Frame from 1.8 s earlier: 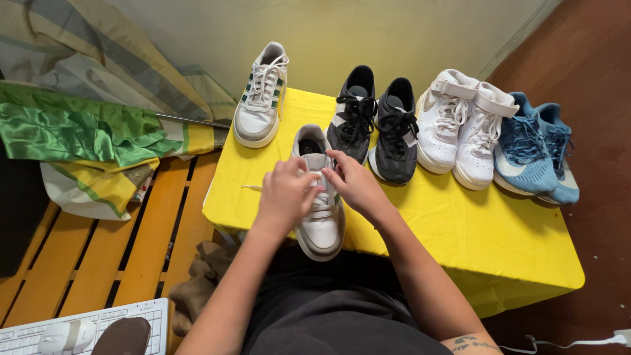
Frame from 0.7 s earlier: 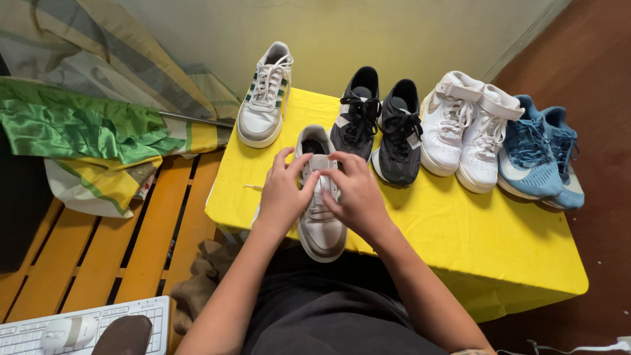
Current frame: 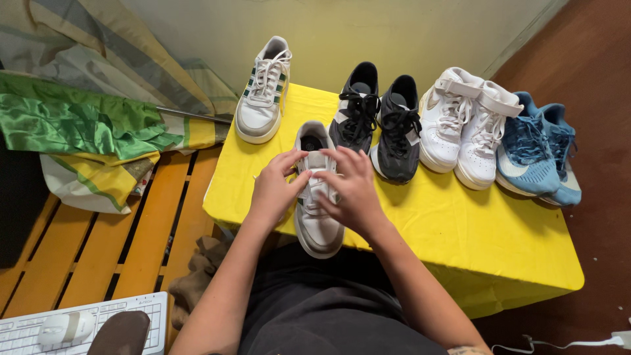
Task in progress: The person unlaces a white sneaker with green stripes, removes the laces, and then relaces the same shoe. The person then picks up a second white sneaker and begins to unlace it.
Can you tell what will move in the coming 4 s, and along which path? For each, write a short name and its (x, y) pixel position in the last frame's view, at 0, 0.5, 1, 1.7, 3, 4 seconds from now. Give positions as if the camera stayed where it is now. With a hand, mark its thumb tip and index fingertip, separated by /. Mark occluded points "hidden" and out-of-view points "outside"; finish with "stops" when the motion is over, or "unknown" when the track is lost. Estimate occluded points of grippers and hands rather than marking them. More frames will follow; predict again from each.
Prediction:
white shoelace: (315, 198) (334, 183) (335, 181) (346, 187) (325, 201) (314, 191)
left hand: (310, 173)/(306, 153) (309, 174)/(304, 153) (309, 175)/(305, 153) (310, 175)/(305, 153) (327, 198)/(321, 192) (293, 173)/(287, 166)
right hand: (323, 192)/(321, 177) (371, 155)/(374, 146) (381, 144)/(386, 147) (392, 140)/(396, 145) (332, 177)/(339, 176) (333, 175)/(342, 174)

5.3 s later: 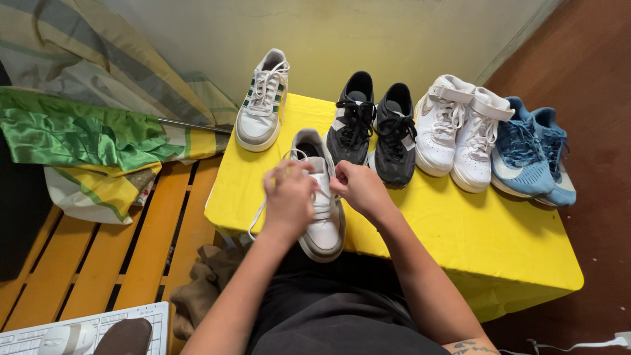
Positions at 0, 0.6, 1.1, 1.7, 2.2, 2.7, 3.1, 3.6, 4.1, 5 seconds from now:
white shoelace: (317, 202) (296, 195) (310, 202) (311, 205) (318, 201) (320, 200) (319, 198) (311, 208) (325, 195) (321, 196)
left hand: (311, 192)/(313, 192) (324, 202)/(324, 192) (295, 181)/(301, 176) (309, 179)/(304, 162) stops
right hand: (330, 180)/(340, 179) (329, 181)/(338, 179) (329, 181)/(337, 179) (314, 210)/(313, 199) (329, 194)/(337, 184) (338, 181)/(341, 176) (335, 182)/(339, 180) (320, 200)/(322, 195) (340, 191)/(338, 180) (331, 186)/(336, 185)

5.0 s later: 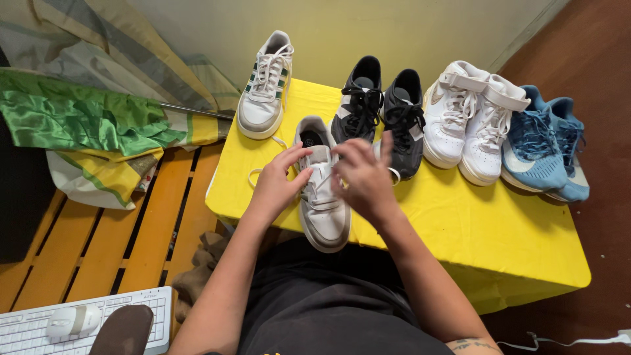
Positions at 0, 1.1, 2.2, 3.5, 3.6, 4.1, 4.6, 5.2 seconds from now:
white shoelace: (324, 186) (325, 200) (325, 180) (318, 192) (309, 189) (298, 183) (321, 190) (318, 189)
left hand: (312, 171)/(310, 151) (313, 192)/(318, 200) (337, 209)/(340, 197) (323, 186)/(315, 179) (336, 205)/(325, 187) (248, 141)/(248, 144) (326, 190)/(328, 189) (337, 204)/(335, 177)
right hand: (335, 176)/(340, 175) (334, 174)/(344, 166) (344, 145)/(341, 122) (325, 168)/(341, 163) stops

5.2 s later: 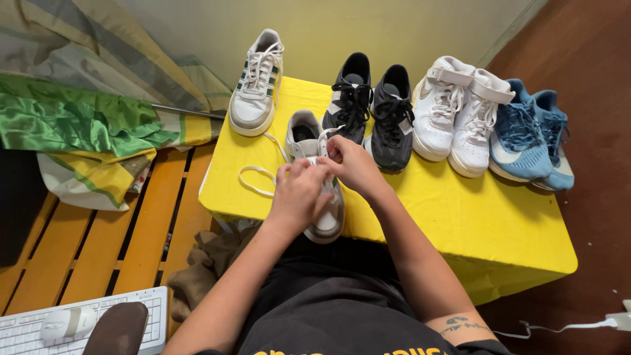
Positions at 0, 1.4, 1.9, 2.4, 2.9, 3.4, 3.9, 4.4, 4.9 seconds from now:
white shoelace: (311, 183) (312, 184) (289, 187) (324, 176) (315, 183) (311, 188) (336, 166) (329, 154) (329, 166)
left hand: (330, 198)/(327, 171) (309, 170)/(315, 171) (272, 168)/(256, 146) (309, 194)/(297, 195) (307, 174)/(299, 155) (308, 177)/(299, 148) stops
right hand: (319, 161)/(332, 154) (320, 161)/(331, 154) (313, 173)/(322, 159) (378, 119)/(373, 127) (322, 185)/(320, 169) (315, 196)/(319, 186) (381, 133)/(386, 131) (321, 183)/(323, 176) (334, 177)/(339, 171)

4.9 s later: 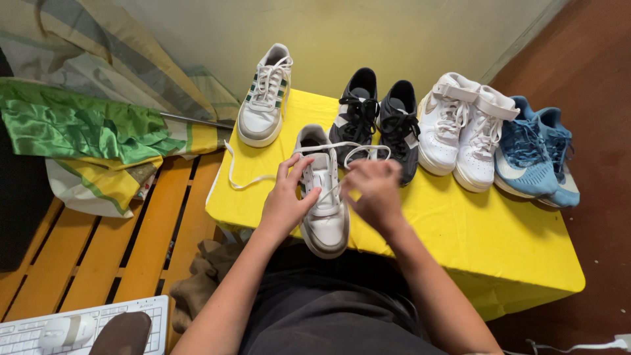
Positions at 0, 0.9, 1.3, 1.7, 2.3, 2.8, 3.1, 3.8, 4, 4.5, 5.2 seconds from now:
white sneaker with green stripes: (321, 193) (322, 193) (322, 193) (322, 192) (328, 195) (338, 198) stops
white shoelace: (338, 179) (360, 170) (364, 178) (375, 169) (374, 176) (387, 179) (390, 182) (398, 196) (397, 195) (386, 185) (420, 175)
left hand: (319, 192)/(310, 162) (321, 192)/(312, 161) (321, 192)/(312, 161) (321, 192)/(313, 162) (326, 190)/(311, 153) (344, 153)/(335, 150) (401, 170)/(395, 160) (395, 175)/(396, 174) (399, 180)/(401, 177) (366, 147)/(371, 148) (404, 200)/(392, 140)
right hand: (343, 190)/(349, 185) (329, 201)/(332, 196) (399, 159)/(405, 160) (327, 207)/(330, 196) (378, 162)/(376, 162) (413, 159)/(404, 158) (411, 155)/(404, 157) (415, 182)/(407, 180) (407, 185)/(400, 183) (396, 193)/(383, 191) (462, 150)/(453, 143)

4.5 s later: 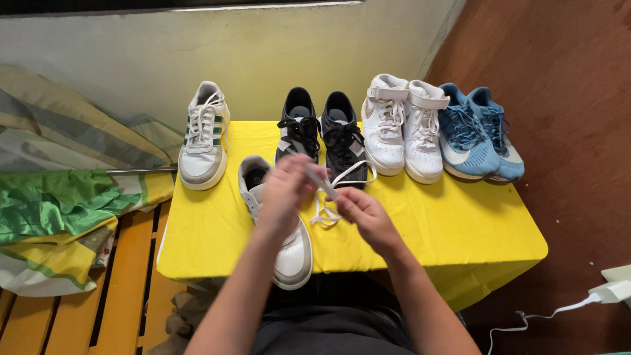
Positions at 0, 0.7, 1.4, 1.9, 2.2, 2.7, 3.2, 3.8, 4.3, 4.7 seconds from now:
white sneaker with green stripes: (276, 223) (276, 223) (276, 223) (276, 223) (269, 226) (254, 205) (245, 206) (248, 203) stops
white shoelace: (328, 195) (354, 181) (311, 165) (265, 193) (234, 212) (234, 226) (243, 230) (253, 234) (254, 235) (259, 235)
left hand: (299, 163)/(304, 163) (346, 208)/(319, 153) (262, 145)/(287, 142) (232, 147)/(243, 157) (168, 166)/(184, 164) (178, 182)/(190, 182) (200, 182)/(213, 184) (215, 187)/(227, 185) stops
right hand: (341, 201)/(330, 201) (386, 148)/(376, 143) (384, 174)/(383, 165) (288, 195)/(282, 170) (260, 216)/(255, 186) (246, 165)/(249, 162) (235, 167)/(247, 164) (238, 174)/(227, 163) (256, 182)/(247, 170) (259, 175)/(250, 165)

